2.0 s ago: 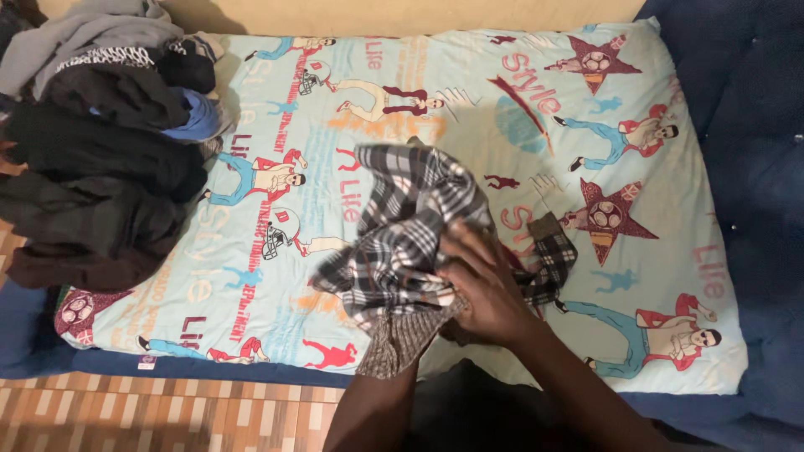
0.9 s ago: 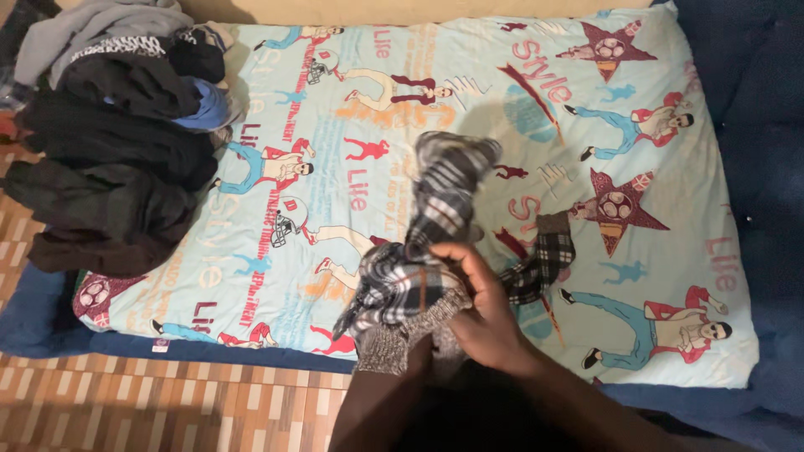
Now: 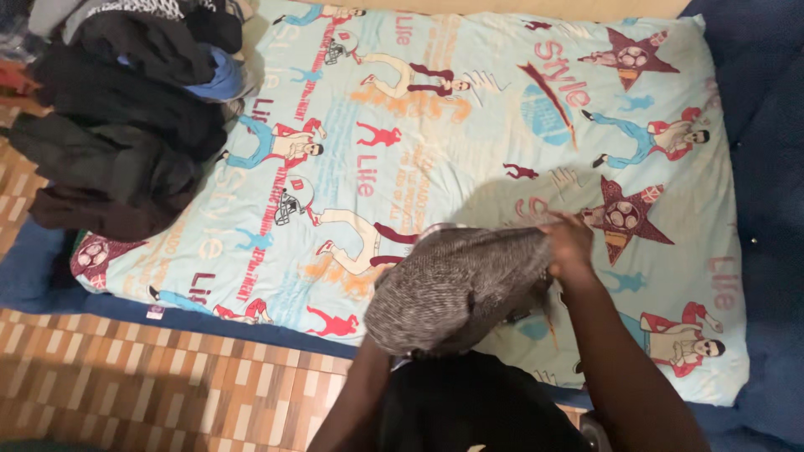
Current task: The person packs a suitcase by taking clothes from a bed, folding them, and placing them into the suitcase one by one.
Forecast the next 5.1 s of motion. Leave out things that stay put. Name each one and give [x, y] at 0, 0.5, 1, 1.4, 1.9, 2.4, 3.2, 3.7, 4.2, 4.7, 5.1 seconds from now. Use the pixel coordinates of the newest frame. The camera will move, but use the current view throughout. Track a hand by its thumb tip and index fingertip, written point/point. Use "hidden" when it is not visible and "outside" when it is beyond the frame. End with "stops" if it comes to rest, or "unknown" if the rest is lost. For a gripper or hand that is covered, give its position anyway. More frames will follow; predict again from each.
gray knit sweater with plaid lining: [459, 286] [475, 264] [452, 255] [453, 263] [443, 283] [439, 275] [430, 286] [439, 272] [478, 266] [473, 259] [473, 239]
left hand: [456, 288]/[454, 274] [284, 296]/[301, 292] [467, 296]/[468, 284] [439, 275]/[419, 265] [444, 249]/[434, 274] [426, 251]/[417, 276] [465, 279]/[475, 279] [450, 247]/[462, 241] [401, 281]/[416, 268] [367, 262]/[379, 262] [410, 253]/[419, 246]
right hand: [546, 222]/[550, 210] [640, 178]/[633, 185] [482, 267]/[477, 270] [493, 265]/[483, 260] [492, 250]/[495, 259] [456, 280]/[480, 251] [442, 273]/[445, 273] [506, 247]/[481, 265] [584, 187]/[578, 194] [514, 228]/[516, 227] [455, 264]/[454, 251]

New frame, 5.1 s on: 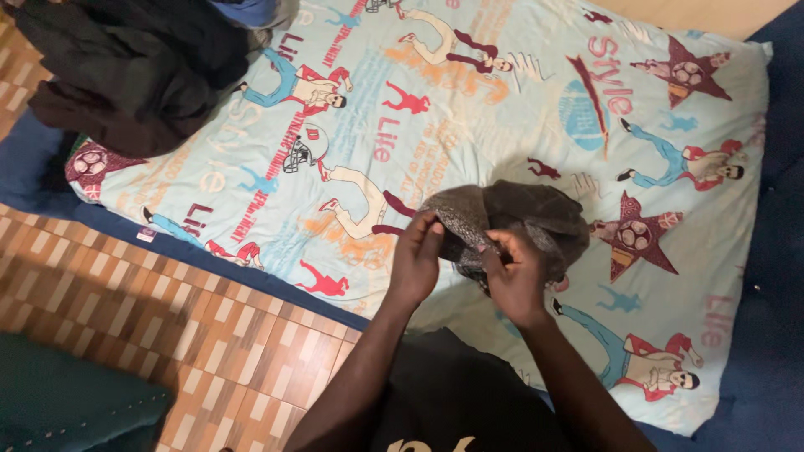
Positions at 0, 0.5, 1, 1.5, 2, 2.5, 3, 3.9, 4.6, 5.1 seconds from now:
gray knit sweater with plaid lining: [513, 229] [529, 239] [528, 244] [535, 246] [515, 258] [511, 237] [534, 244] [455, 224] [461, 224] [482, 243]
left hand: [443, 226]/[453, 220] [461, 253]/[471, 242] [475, 242]/[493, 240] [540, 242]/[564, 243] [505, 280]/[517, 264] [336, 218]/[329, 224] [480, 301]/[482, 233] [421, 187]/[474, 181] [316, 172]/[337, 169] [483, 270]/[485, 263]
right hand: [484, 249]/[486, 235] [458, 273]/[455, 255] [444, 279]/[445, 268] [456, 294]/[452, 291] [531, 247]/[508, 245] [621, 225]/[610, 234] [496, 226]/[485, 227] [448, 254]/[442, 258] [558, 215]/[548, 207] [458, 285]/[466, 277]

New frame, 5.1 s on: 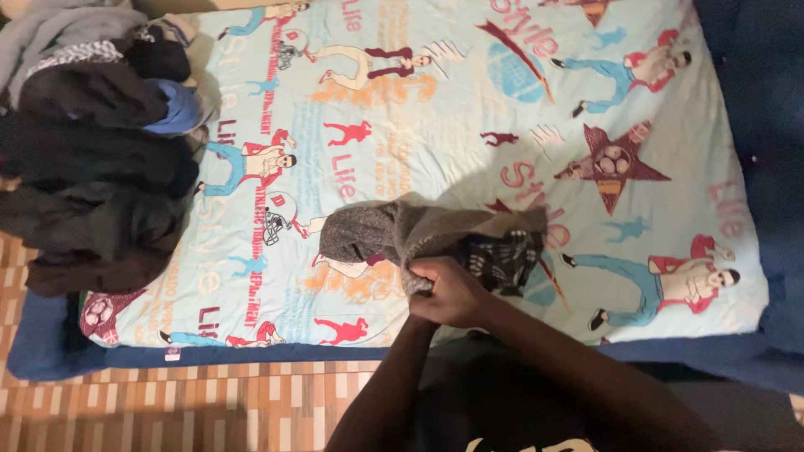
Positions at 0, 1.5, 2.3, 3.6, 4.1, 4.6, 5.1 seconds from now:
gray knit sweater with plaid lining: [433, 241] [399, 232] [408, 231] [430, 238] [402, 269] [406, 271] [380, 258]
left hand: [457, 260]/[458, 251] [344, 222]/[343, 205] [345, 228]/[359, 234] [434, 260]/[422, 241] [381, 184]/[386, 199] [401, 231]/[408, 230] [385, 226]/[401, 220]
right hand: [415, 298]/[421, 287] [445, 259]/[464, 222] [502, 191]/[494, 182] [503, 156]/[463, 151] [474, 221]/[499, 190] [445, 190]/[437, 197] [406, 307]/[398, 297]

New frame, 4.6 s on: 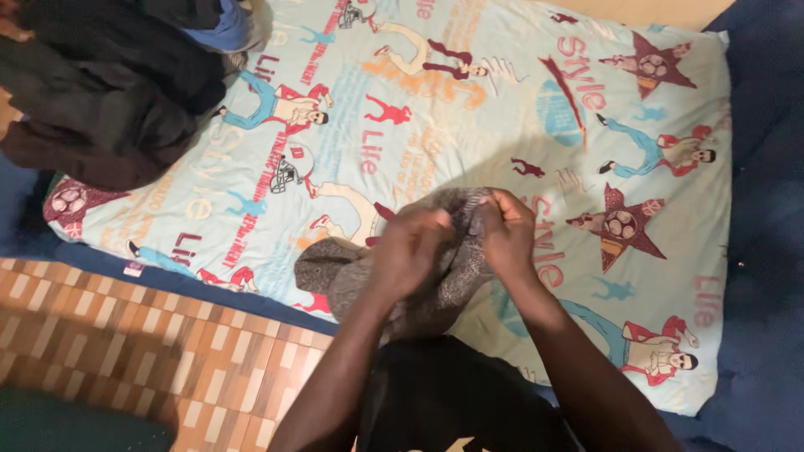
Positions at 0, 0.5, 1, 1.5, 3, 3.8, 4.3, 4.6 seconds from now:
gray knit sweater with plaid lining: [427, 266] [405, 246] [402, 258] [443, 230] [421, 245] [413, 267] [486, 246] [471, 248]
left hand: [440, 227]/[445, 228] [414, 218]/[431, 217] [431, 242]/[446, 249] [264, 222]/[287, 199] [434, 248]/[435, 226] [416, 278]/[419, 256] [328, 236]/[344, 236] [362, 242]/[367, 253]
right hand: [483, 202]/[474, 205] [424, 299]/[416, 288] [479, 216]/[469, 220] [673, 198]/[637, 204] [418, 283]/[414, 289] [531, 204]/[525, 209] [649, 211]/[652, 213] [579, 229]/[574, 239]

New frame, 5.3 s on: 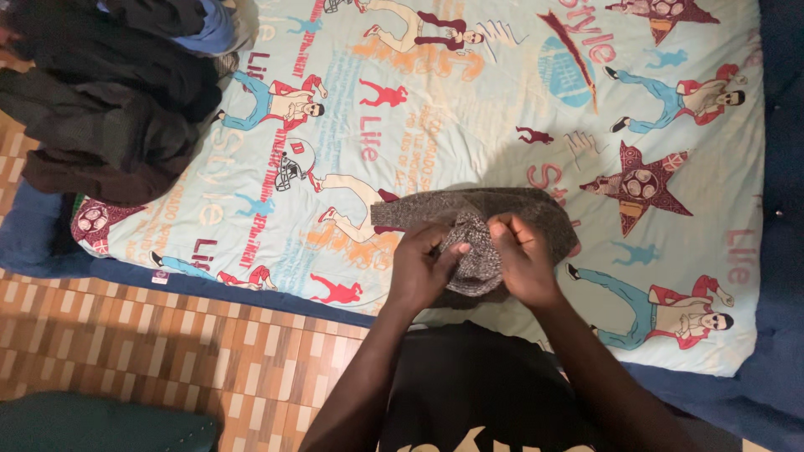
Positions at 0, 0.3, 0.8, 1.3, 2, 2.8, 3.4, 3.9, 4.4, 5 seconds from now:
gray knit sweater with plaid lining: [477, 239] [479, 241] [473, 245] [491, 241] [490, 248] [485, 225] [525, 251] [526, 265] [541, 253] [548, 263]
left hand: [463, 249]/[450, 227] [446, 237]/[435, 250] [436, 247]/[419, 233] [479, 264]/[484, 234] [462, 224]/[466, 211] [304, 277]/[312, 282] [407, 213]/[400, 199] [469, 230]/[475, 210] [484, 204]/[485, 204] [516, 212]/[497, 174]
right hand: [496, 229]/[488, 233] [498, 231]/[508, 218] [490, 234]/[492, 227] [491, 216]/[490, 210] [449, 284]/[444, 288] [628, 166]/[574, 154] [593, 287]/[579, 203] [559, 290]/[583, 230] [739, 235]/[661, 234] [751, 232]/[664, 248]

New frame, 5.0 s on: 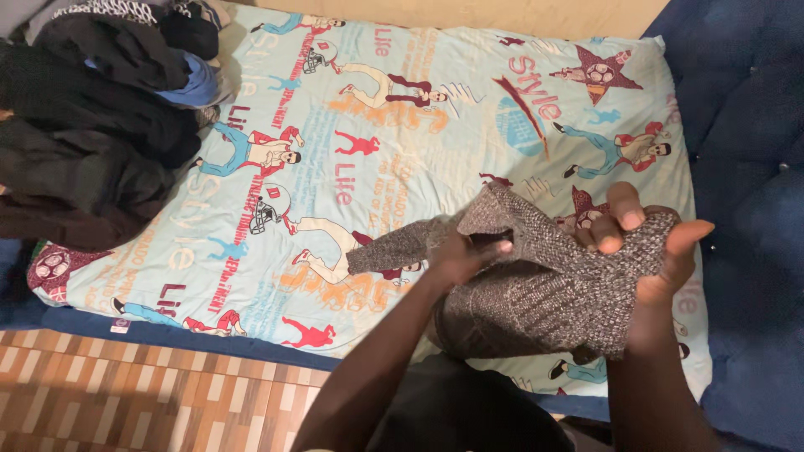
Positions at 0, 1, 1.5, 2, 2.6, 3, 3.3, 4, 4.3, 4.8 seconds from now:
gray knit sweater with plaid lining: [540, 276] [459, 262] [451, 247] [452, 258] [428, 248] [473, 241] [513, 230] [537, 238] [561, 248] [553, 223]
left hand: [503, 237]/[482, 204] [435, 234]/[423, 200] [407, 239]/[427, 226] [392, 240]/[385, 254] [407, 235]/[417, 228] [417, 240]/[401, 217] [423, 239]/[408, 214] [396, 175]/[394, 194] [482, 315]/[473, 248] [470, 260]/[473, 227]
right hand: [709, 228]/[645, 245] [512, 214]/[522, 209] [426, 296]/[423, 281] [527, 216]/[518, 216] [464, 250]/[470, 235] [568, 187]/[563, 206] [644, 171]/[630, 177] [756, 158]/[727, 184] [751, 154]/[718, 181] [710, 114]/[679, 156]

